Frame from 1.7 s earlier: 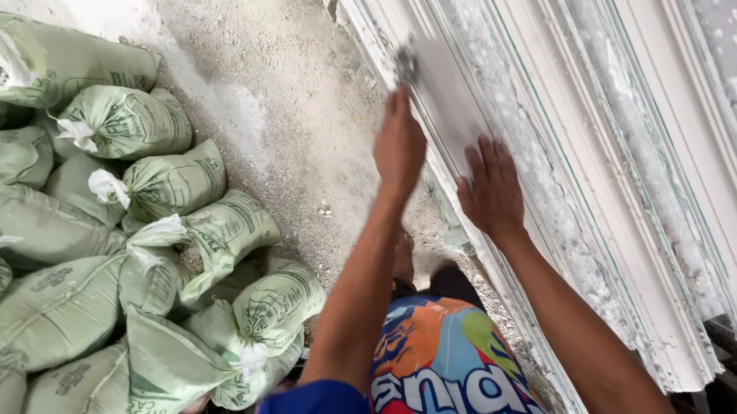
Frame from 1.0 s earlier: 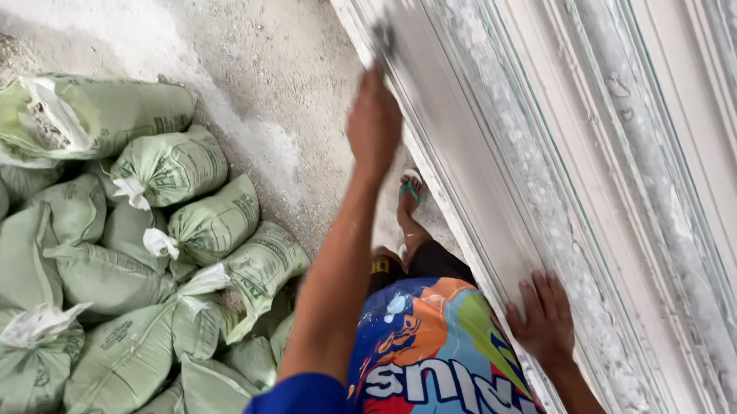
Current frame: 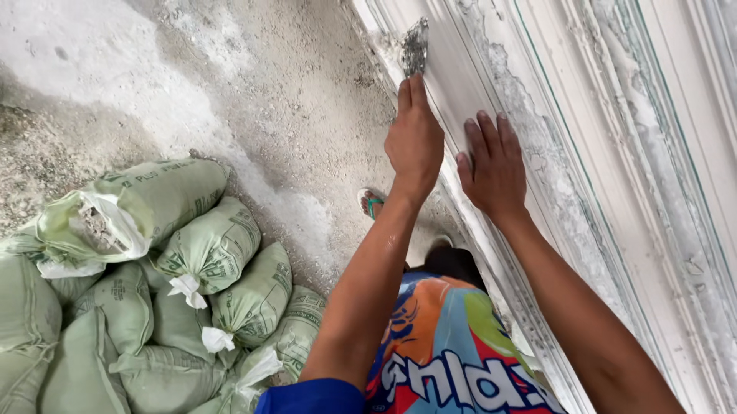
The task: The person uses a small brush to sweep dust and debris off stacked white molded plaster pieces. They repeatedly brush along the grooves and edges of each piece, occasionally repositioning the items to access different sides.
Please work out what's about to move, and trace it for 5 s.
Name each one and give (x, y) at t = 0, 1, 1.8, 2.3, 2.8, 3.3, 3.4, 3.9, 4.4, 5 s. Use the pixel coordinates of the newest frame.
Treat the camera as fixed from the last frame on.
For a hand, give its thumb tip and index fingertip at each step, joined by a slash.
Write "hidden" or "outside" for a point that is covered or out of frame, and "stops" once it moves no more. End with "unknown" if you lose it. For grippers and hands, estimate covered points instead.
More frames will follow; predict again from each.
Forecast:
metal putty scraper with purple handle: (415, 58) outside outside outside outside outside outside outside outside outside
left hand: (419, 117)/(416, 75) outside outside outside outside outside outside outside outside outside
right hand: (461, 155)/(470, 122) (457, 148)/(468, 123) outside outside outside outside outside outside outside outside

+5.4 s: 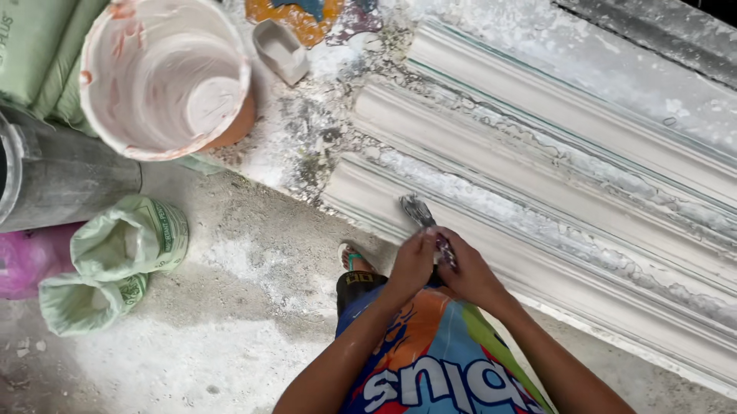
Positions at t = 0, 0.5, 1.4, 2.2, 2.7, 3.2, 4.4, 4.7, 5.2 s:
metal putty scraper with purple handle: (426, 223) (505, 215) (452, 190) (440, 179) (434, 186) (619, 267) (679, 304) outside outside
left hand: (425, 227)/(442, 241) (492, 223)/(491, 218) (432, 201)/(434, 202) (432, 198)/(438, 187) (416, 167)/(434, 175) (609, 257)/(603, 259) (666, 292)/(679, 292) outside outside
right hand: (432, 264)/(432, 223) (530, 232)/(515, 210) (465, 204)/(455, 193) (446, 258)/(470, 228) (568, 301)/(630, 320) (571, 296)/(640, 317) (703, 361)/outside (704, 362)/outside outside

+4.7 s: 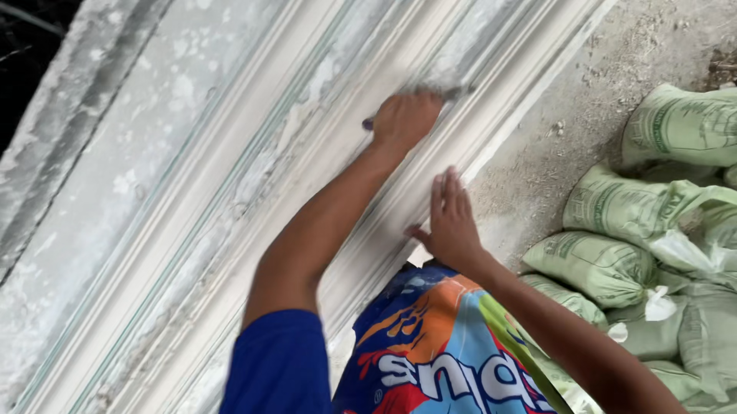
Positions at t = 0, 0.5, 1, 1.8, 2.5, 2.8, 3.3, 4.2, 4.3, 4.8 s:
metal putty scraper with purple handle: (440, 95) (431, 104) outside outside outside outside outside outside outside outside
left hand: (427, 103)/(427, 108) (410, 119)/(414, 110) outside outside outside outside outside outside outside outside
right hand: (399, 235)/(436, 177) (592, 36)/outside (565, 23)/outside outside outside outside outside outside outside outside

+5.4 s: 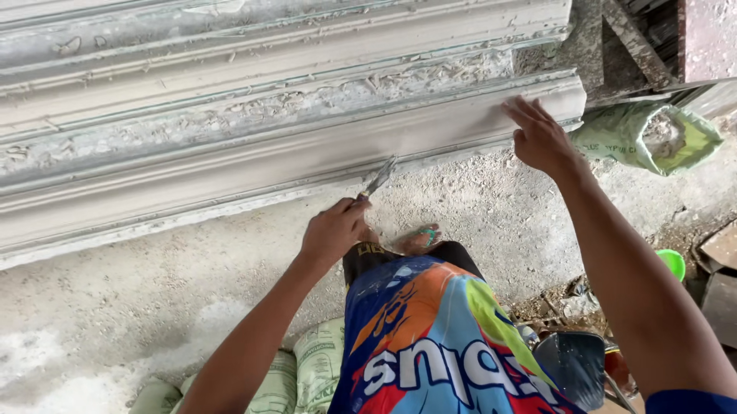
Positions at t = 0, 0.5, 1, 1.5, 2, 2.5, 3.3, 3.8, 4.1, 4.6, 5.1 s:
metal putty scraper with purple handle: (374, 184) (454, 160) (510, 147) (544, 145) (557, 144) (589, 157) (598, 144) (482, 209) (468, 221) (419, 182) (381, 183)
long white plaster cornice mold: (294, 161) (294, 161) (294, 161) (294, 161) (294, 161) (294, 161) (294, 161) (311, 146) (333, 139) (363, 125) (363, 125)
left hand: (360, 216)/(367, 203) (441, 188)/(448, 178) (498, 177)/(499, 165) (531, 172)/(530, 158) (548, 175)/(547, 164) (569, 187)/(581, 170) (580, 171)/(586, 157) (505, 234)/(476, 218) (488, 228)/(457, 219) (461, 189)/(427, 188) (426, 191)/(395, 184)
right hand: (518, 134)/(502, 105) (603, 117)/(604, 108) (581, 131)/(567, 130) (578, 129)/(564, 123) (577, 130)/(570, 130) (590, 124)/(558, 123) (590, 126)/(570, 124) (574, 88)/(550, 88) (571, 103)/(553, 103) (606, 62)/(621, 22) (389, 168)/(367, 155)

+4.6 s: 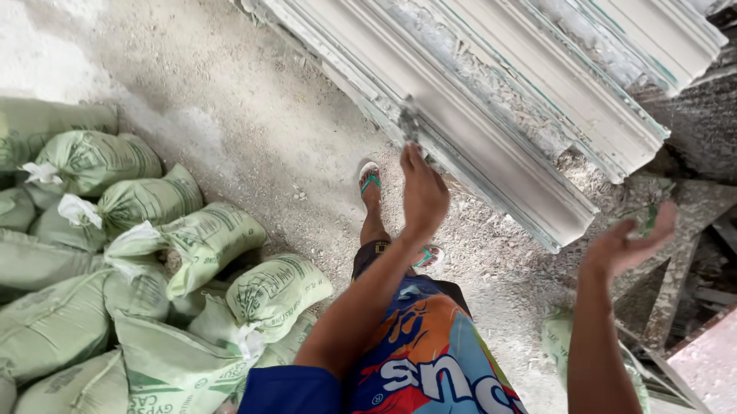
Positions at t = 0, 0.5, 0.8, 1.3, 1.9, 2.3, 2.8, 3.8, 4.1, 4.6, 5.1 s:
metal putty scraper with purple handle: (410, 129) (387, 98) (299, 20) outside outside outside outside outside outside outside outside
left hand: (429, 168)/(411, 143) (407, 140)/(394, 114) (319, 58)/(309, 37) (259, 8)/outside outside outside outside outside outside outside outside
right hand: (631, 225)/(673, 202) (405, 107)/(402, 72) (407, 106)/(399, 71) (409, 111)/(409, 82) outside outside outside outside outside outside outside

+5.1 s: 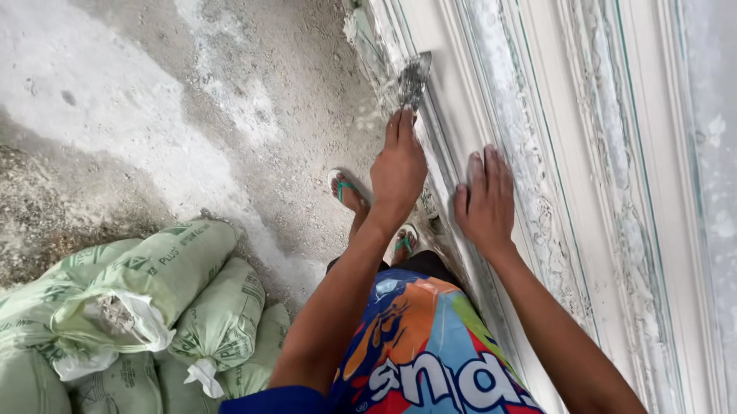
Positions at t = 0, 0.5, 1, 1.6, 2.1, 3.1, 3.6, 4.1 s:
metal putty scraper with purple handle: (412, 86) outside outside outside outside outside outside outside
left hand: (411, 142)/(407, 112) (374, 57)/(369, 23) (358, 13)/outside outside outside outside outside outside
right hand: (462, 184)/(474, 153) (463, 184)/(473, 156) (457, 183)/(471, 151) outside outside outside outside outside

